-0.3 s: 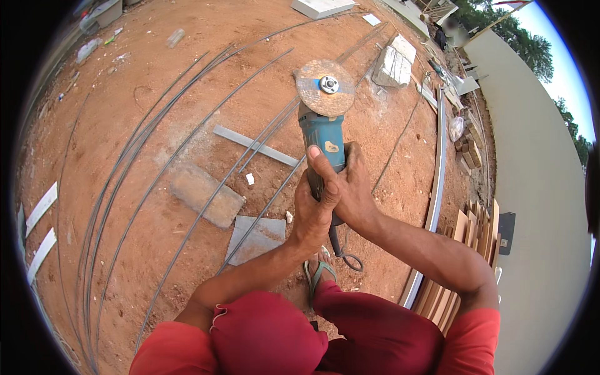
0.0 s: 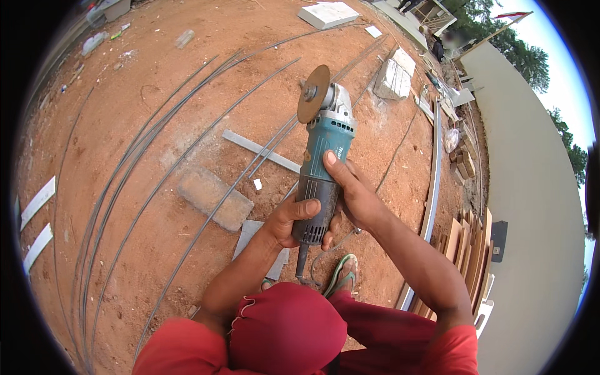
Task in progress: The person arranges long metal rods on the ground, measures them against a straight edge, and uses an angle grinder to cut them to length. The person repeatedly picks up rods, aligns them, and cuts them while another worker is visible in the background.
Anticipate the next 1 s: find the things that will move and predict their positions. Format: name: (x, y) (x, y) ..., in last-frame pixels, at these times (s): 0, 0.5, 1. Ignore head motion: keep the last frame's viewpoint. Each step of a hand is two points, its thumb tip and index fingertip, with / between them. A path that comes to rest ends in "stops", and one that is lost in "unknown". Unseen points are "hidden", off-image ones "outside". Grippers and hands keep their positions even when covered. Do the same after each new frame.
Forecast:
teal angle grinder: (324, 157) (289, 201) (297, 208)
left hand: (311, 202)/(339, 204) (294, 252)/(296, 237) (300, 256)/(300, 236)
right hand: (328, 154)/(315, 168) (319, 190)/(285, 189) (327, 196)/(294, 191)

